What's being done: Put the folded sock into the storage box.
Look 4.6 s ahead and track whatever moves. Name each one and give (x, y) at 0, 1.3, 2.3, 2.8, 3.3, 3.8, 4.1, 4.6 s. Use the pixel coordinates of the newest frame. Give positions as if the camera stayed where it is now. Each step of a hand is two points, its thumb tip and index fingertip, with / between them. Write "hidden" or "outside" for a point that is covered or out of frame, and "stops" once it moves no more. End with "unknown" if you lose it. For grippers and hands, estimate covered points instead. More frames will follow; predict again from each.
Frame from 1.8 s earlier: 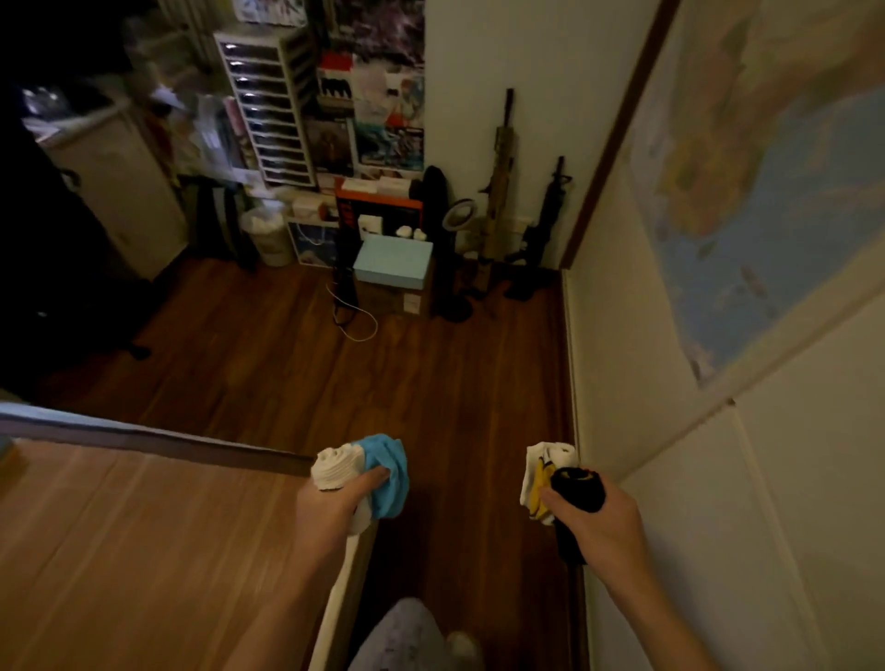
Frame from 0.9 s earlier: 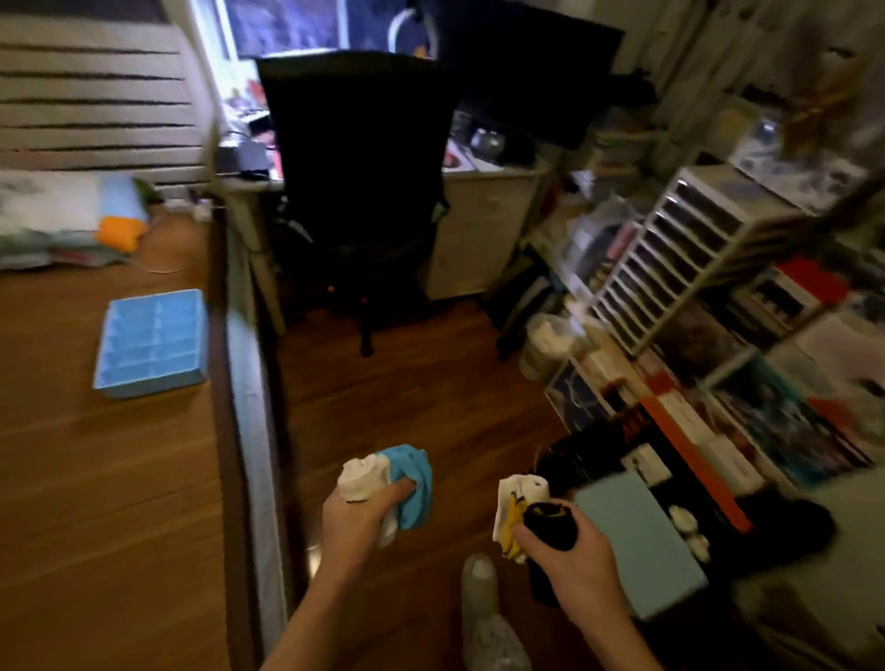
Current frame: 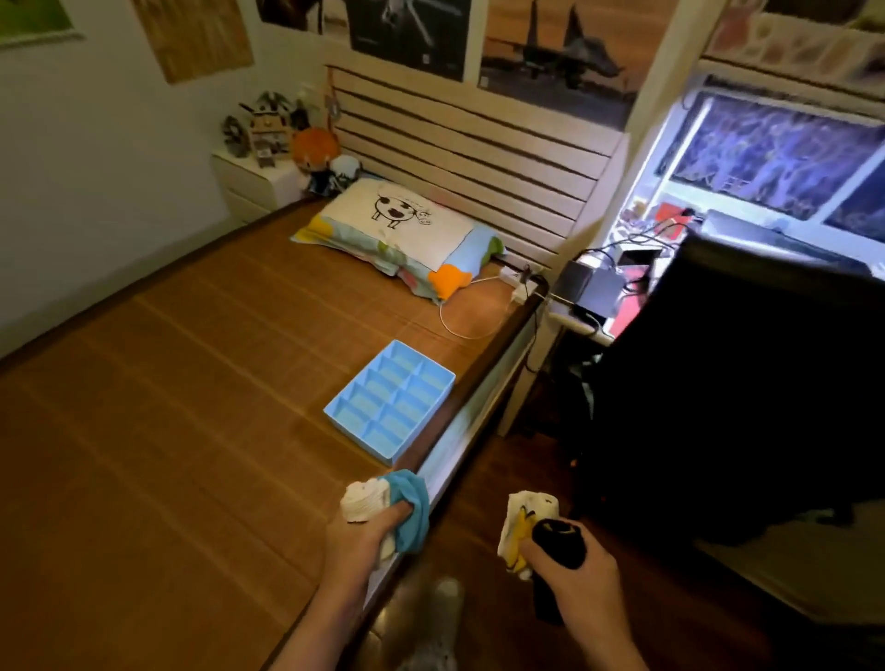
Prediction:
white sock with yellow banana print: (523, 530) (347, 395) (336, 405) stops
small black folded sock: (556, 553) (359, 395) (347, 421) (367, 394) (367, 399) (353, 398) (356, 397) (355, 388)
blue folded sock: (409, 508) (338, 430) (336, 431) (325, 418) (329, 412) (329, 418) (325, 417) (329, 407)
white sock with smiley face: (366, 506) (321, 451) (318, 449) (307, 434) (311, 428) (309, 435) (305, 433) (310, 423)
left hand: (416, 513)/(387, 488) (338, 431)/(327, 439) (336, 431)/(323, 437) (326, 411)/(313, 427) (331, 407)/(319, 418) (330, 418)/(318, 423) (326, 413)/(314, 424) (329, 406)/(317, 412)
right hand: (514, 546)/(537, 530) (346, 394)/(352, 394) (335, 421)/(339, 403) (350, 393)/(354, 391) (352, 383)/(360, 388) (339, 401)/(355, 386) (357, 402)/(358, 380) (328, 377)/(329, 380)

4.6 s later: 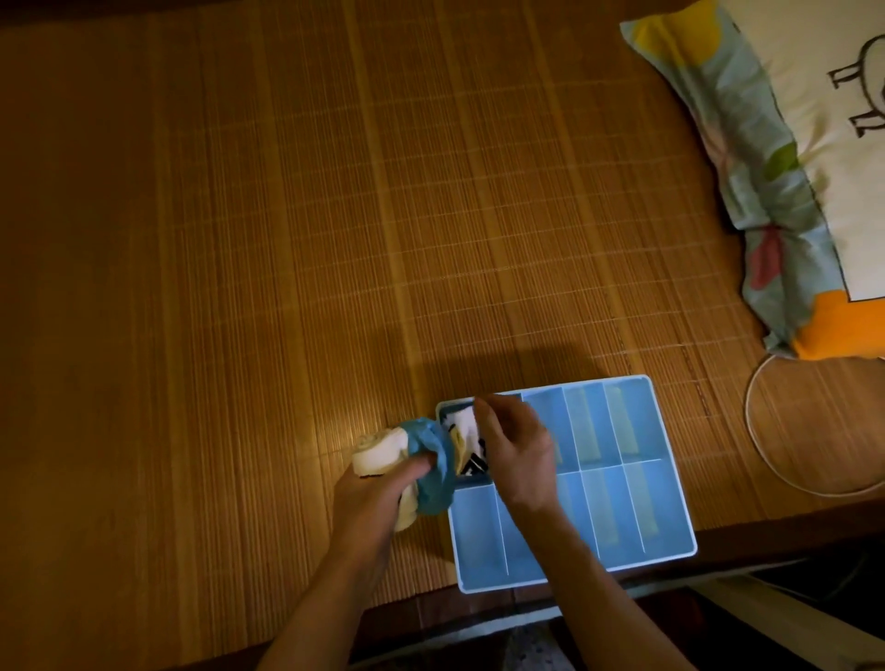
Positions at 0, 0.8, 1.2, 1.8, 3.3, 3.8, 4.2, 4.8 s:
blue folded sock: (433, 463) (544, 449) (583, 430) (542, 417) (571, 422) stops
white sock with smiley face: (383, 461) (488, 444) (499, 421) (481, 428) (492, 443) (602, 460) (606, 427) (581, 408)
left hand: (433, 464)/(413, 435) (529, 449)/(528, 428) (544, 432)/(523, 408) (519, 434)/(507, 414) (531, 437)/(521, 439) (604, 419)/(629, 449) (558, 383)/(569, 391) (531, 391)/(548, 393)
right hand: (475, 403)/(472, 405) (537, 449)/(527, 444) (569, 428)/(588, 447) (531, 435)/(553, 423) (539, 484)/(532, 430) (583, 464)/(604, 459) (597, 431)/(614, 434) (587, 437)/(582, 411)

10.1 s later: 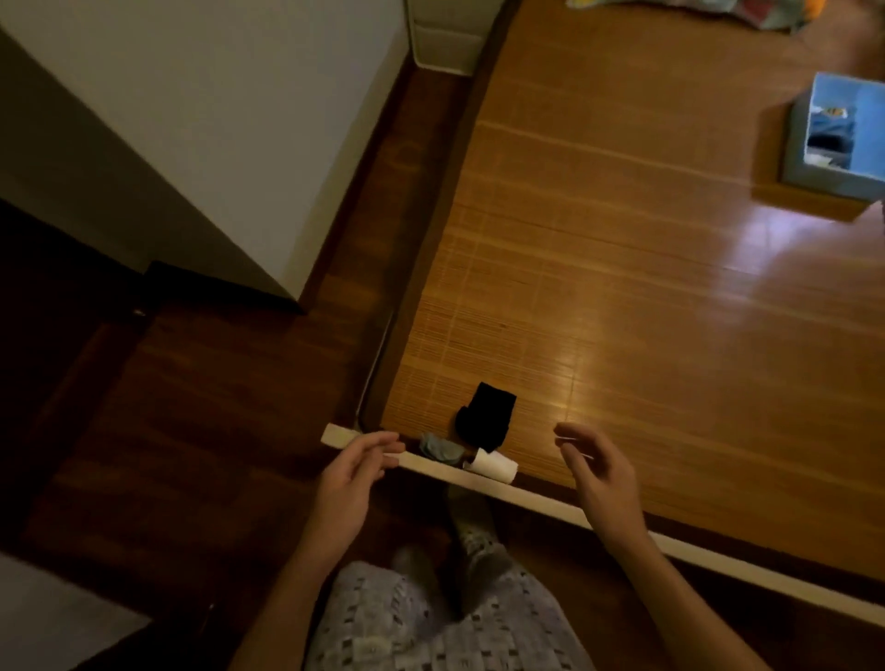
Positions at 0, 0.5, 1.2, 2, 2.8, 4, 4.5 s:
white ribbed rolled sock: (492, 466) (492, 466) (478, 457) (459, 434) (407, 420) (425, 412) (425, 408)
thick black folded sock: (485, 416) (485, 416) (485, 416) (485, 416) (486, 409) (490, 398) (490, 394)
left hand: (376, 448)/(397, 437) (422, 405)/(435, 406) (449, 436)/(455, 445) (475, 445)/(474, 449) (422, 420)/(420, 424) (439, 411)/(438, 412) (439, 406)/(437, 407)
right hand: (564, 448)/(555, 427) (497, 450)/(507, 434) (483, 465)/(490, 449) (454, 440)/(454, 436) (488, 445)/(491, 404) (481, 414)/(490, 392) (490, 403)/(505, 383)

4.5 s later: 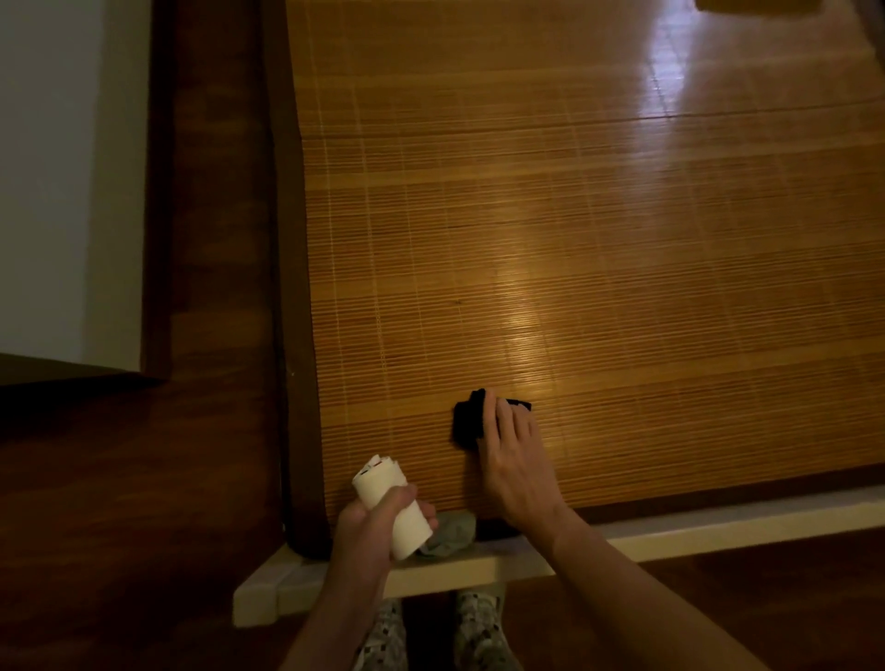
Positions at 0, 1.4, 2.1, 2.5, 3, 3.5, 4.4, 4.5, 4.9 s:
white ribbed rolled sock: (391, 505) (405, 527) (746, 590) hidden hidden hidden hidden hidden outside
thick black folded sock: (483, 419) (452, 517) outside hidden hidden hidden hidden hidden outside
grey folded sock: (451, 534) hidden hidden hidden hidden hidden hidden hidden outside
left hand: (415, 487)/(410, 490) (428, 538)/(411, 534) (827, 667)/(813, 620) unknown
right hand: (488, 434)/(498, 392) (440, 549)/(454, 503) outside unknown

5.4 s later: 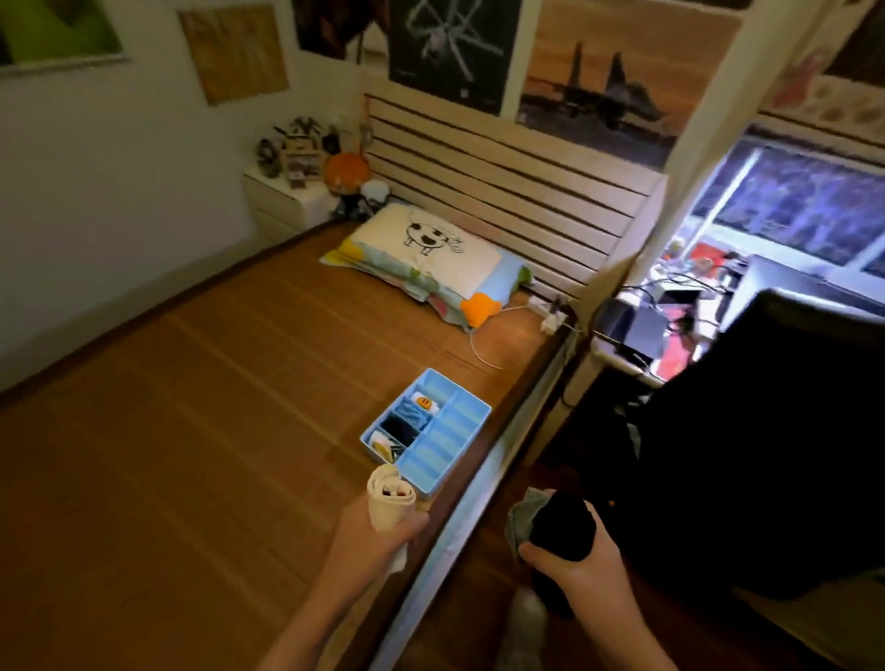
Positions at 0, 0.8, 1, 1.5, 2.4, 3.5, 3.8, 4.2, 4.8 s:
white ribbed rolled sock: (390, 508) (420, 355) (413, 354) (399, 397) (423, 384) (413, 402) (407, 414) (402, 419) (409, 441)
thick black folded sock: (561, 537) (459, 327) (457, 323) (462, 365) (433, 360) (432, 379) stops
grey folded sock: (524, 520) (434, 334) (432, 345) (416, 387) (438, 375) (428, 393) (423, 403) (414, 406) (415, 425)
left hand: (426, 517)/(414, 500) (443, 341)/(433, 346) (433, 343)/(421, 344) (415, 381)/(405, 389) (434, 372)/(431, 377) (423, 386)/(421, 396) (418, 396)/(412, 406) (412, 403)/(406, 407) (413, 420)/(414, 429)
right hand: (512, 559)/(537, 505) (450, 338)/(443, 337) (446, 326)/(440, 331) (457, 369)/(456, 366) (424, 364)/(422, 368) (436, 385)/(440, 366) (431, 392)/(438, 371) (423, 387)/(422, 385) (415, 434)/(420, 435)

